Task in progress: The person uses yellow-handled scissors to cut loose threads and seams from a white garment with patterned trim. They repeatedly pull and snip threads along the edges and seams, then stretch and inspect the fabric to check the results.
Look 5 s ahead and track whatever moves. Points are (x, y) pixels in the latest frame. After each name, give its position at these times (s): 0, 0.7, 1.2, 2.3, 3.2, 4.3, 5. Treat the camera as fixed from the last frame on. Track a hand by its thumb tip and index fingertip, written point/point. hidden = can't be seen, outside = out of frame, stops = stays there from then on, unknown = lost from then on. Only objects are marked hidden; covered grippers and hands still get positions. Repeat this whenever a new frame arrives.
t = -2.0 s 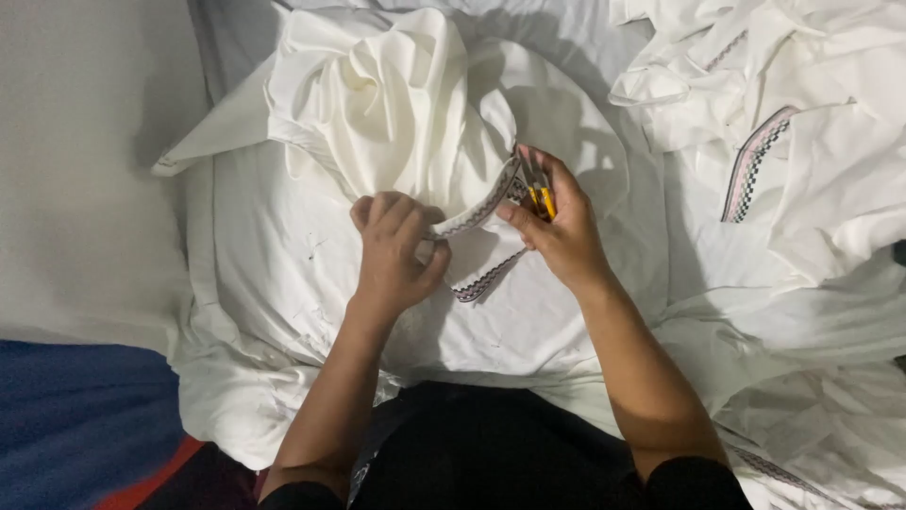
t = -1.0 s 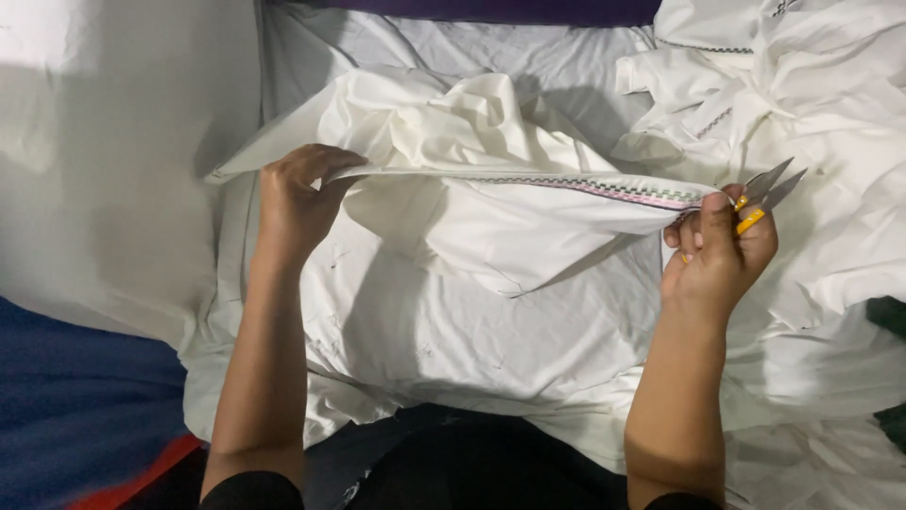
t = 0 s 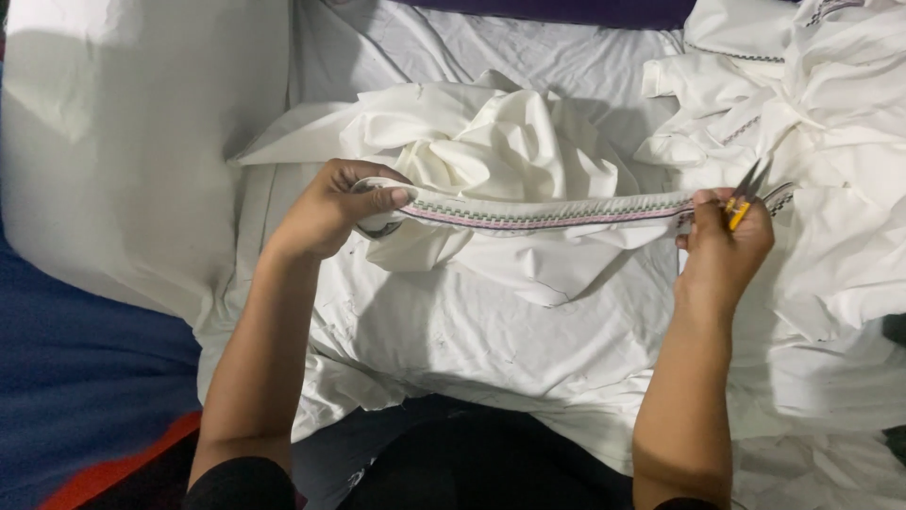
yellow-handled thread snips: (740, 203) (511, 214) (484, 255) (421, 216) (442, 210) (410, 243) (420, 243)
white garment with patterned trim: (488, 177) (478, 164) (467, 161) (443, 160) (430, 157) (449, 158) (440, 157)
left hand: (408, 195)/(408, 201) (405, 197)/(409, 213) (366, 151)/(374, 180) (344, 154)/(357, 177) (341, 150)/(335, 152) (396, 207)/(396, 207) (375, 203)/(377, 204)
right hand: (703, 197)/(713, 200) (475, 190)/(472, 196) (445, 243)/(457, 237) (396, 209)/(399, 211) (414, 210)/(419, 217) (392, 239)/(392, 246) (429, 231)/(407, 243)

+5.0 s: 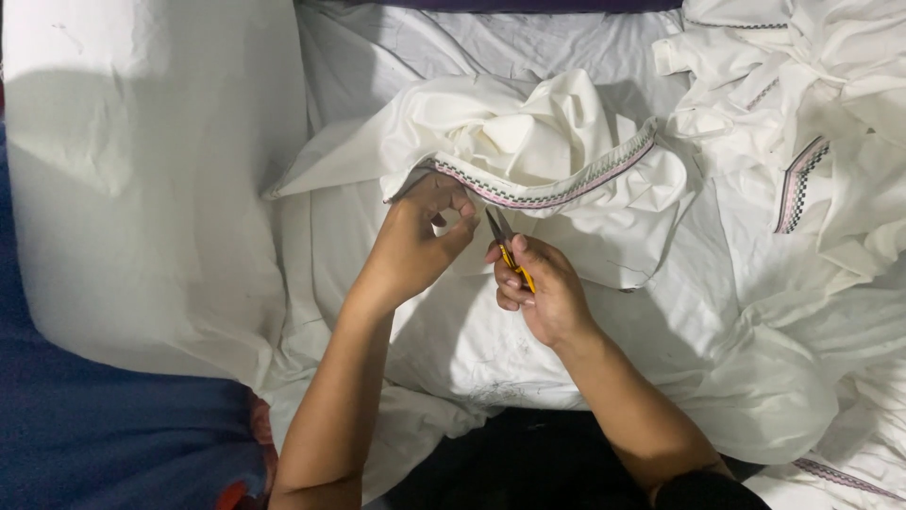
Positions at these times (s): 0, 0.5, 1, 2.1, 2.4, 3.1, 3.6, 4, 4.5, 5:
yellow-handled thread snips: (508, 251) (508, 244) (529, 225) (462, 248) (457, 242) (449, 407) (477, 249) (473, 244) (461, 253) (452, 246)
left hand: (476, 215)/(474, 216) (476, 221)/(474, 221) (457, 303)/(461, 301) (413, 196)/(389, 189) (410, 196)/(391, 189) (378, 174)/(403, 181) (395, 176)/(421, 160) (398, 193)/(398, 144) (398, 204)/(415, 159) (391, 209)/(412, 158)
right hand: (519, 237)/(491, 253) (514, 231)/(490, 248) (540, 228)/(514, 240) (467, 236)/(452, 222) (459, 229)/(448, 224) (460, 403)/(446, 412) (448, 239)/(457, 229) (455, 247)/(455, 232) (451, 260)/(464, 235) (439, 253)/(456, 230)

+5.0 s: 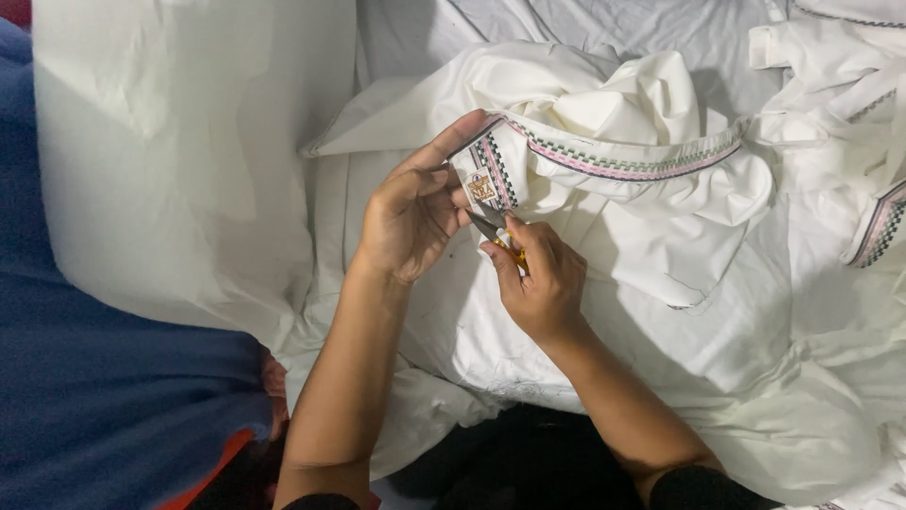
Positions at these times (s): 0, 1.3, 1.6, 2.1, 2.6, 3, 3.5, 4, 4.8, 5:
yellow-handled thread snips: (503, 237) (524, 216) (522, 204) (518, 201) (520, 194) (532, 185) (520, 196) (516, 197) (494, 181) (517, 164)
left hand: (440, 186)/(469, 131) (471, 189)/(462, 116) (481, 192)/(469, 99) (481, 205)/(482, 111) (480, 209)/(484, 112) (479, 210)/(485, 114) (476, 210)/(485, 117) (473, 212)/(484, 113) (484, 203)/(472, 107) (485, 182)/(475, 116)
right hand: (487, 242)/(509, 220) (516, 225)/(529, 209) (511, 216)/(526, 184) (517, 207)/(518, 180) (521, 202)/(515, 174) (526, 191)/(519, 173) (523, 203)/(522, 177) (515, 203)/(508, 179) (491, 178)/(496, 172) (504, 164)/(500, 171)

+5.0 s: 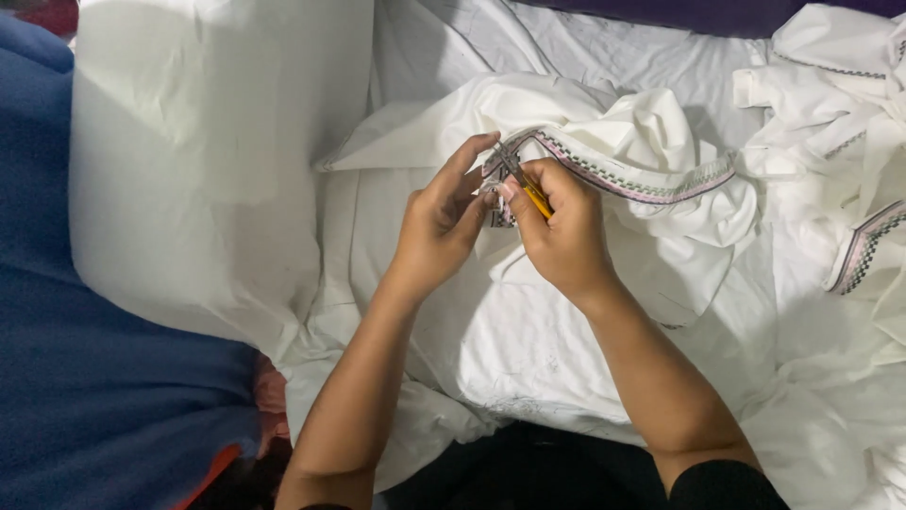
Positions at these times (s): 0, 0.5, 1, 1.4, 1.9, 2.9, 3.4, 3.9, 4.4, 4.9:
yellow-handled thread snips: (525, 184) (527, 189) (532, 183) (500, 187) (483, 174) (469, 168) stops
left hand: (492, 201)/(487, 139) (478, 188)/(502, 180) (453, 159)/(455, 164) (435, 156)/(434, 166) (429, 155)/(432, 165) (432, 155)/(443, 165) stops
right hand: (513, 184)/(509, 190) (502, 198)/(498, 204) (526, 197)/(524, 180) (498, 198)/(508, 165) (488, 183)/(493, 154) (481, 174)/(484, 155) (478, 173)/(481, 157) (484, 182)/(485, 154) (476, 173)/(476, 153) (479, 177)/(484, 156)

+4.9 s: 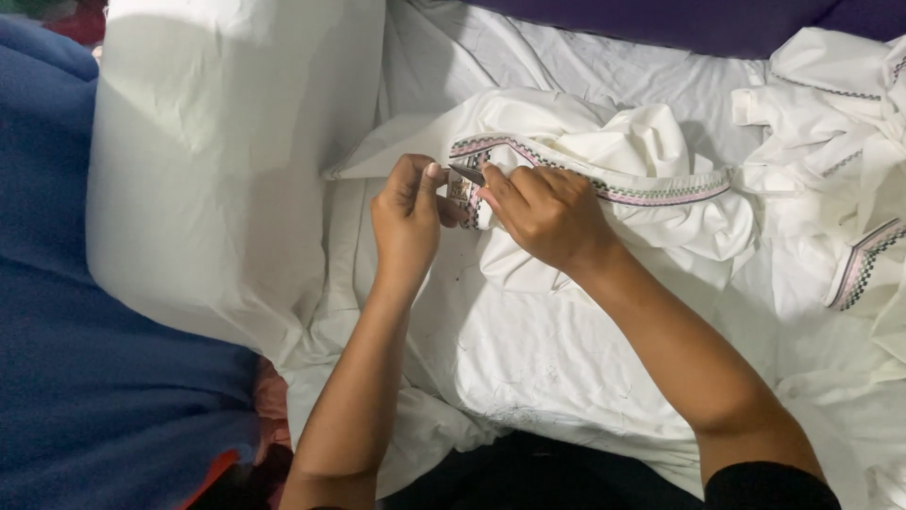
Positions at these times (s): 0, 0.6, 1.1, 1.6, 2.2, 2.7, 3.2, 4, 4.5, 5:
yellow-handled thread snips: (476, 177) (560, 193) (560, 227) (570, 225) (601, 249) (684, 309) (718, 337) (622, 304) (616, 298) (591, 350)
white garment with patterned trim: (592, 170) (606, 175) (616, 184) (619, 182) (622, 182) (616, 197) (644, 214) (639, 200) (636, 197) (629, 201)
left hand: (434, 164)/(448, 180) (458, 243)/(435, 214) (513, 224)/(519, 236) (480, 186)/(499, 212) (487, 192)/(503, 205) (498, 222)/(505, 235) (530, 254)/(551, 217) (548, 289)/(573, 232) (544, 292)/(568, 232) (538, 290)/(570, 224)
right hand: (486, 186)/(490, 167) (565, 207)/(548, 186) (528, 226)/(533, 226) (547, 221)/(545, 239) (584, 228)/(604, 209) (671, 285)/(672, 283) (715, 312)/(708, 310) (610, 281)/(619, 268) (598, 283)/(614, 272) (571, 342)/(574, 348)

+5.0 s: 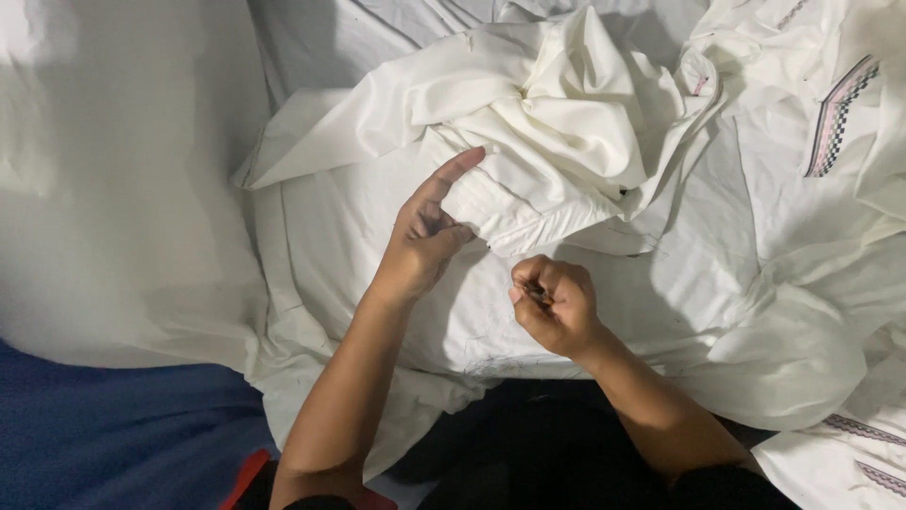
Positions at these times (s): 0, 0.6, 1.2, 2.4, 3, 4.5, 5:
yellow-handled thread snips: (535, 292) (498, 253) (546, 222) (481, 237) (477, 248) (559, 231) (530, 213)
left hand: (468, 243)/(482, 165) (460, 255)/(481, 156) (483, 231)/(487, 171) (447, 180)/(450, 189) (442, 178)/(443, 184) (454, 242)/(451, 284) (435, 181)/(436, 179)
right hand: (513, 288)/(517, 294) (498, 237)/(500, 226) (515, 231)/(516, 233) (492, 224)/(463, 239) (485, 236)/(460, 253) (522, 234)/(551, 209) (517, 215)/(531, 208)

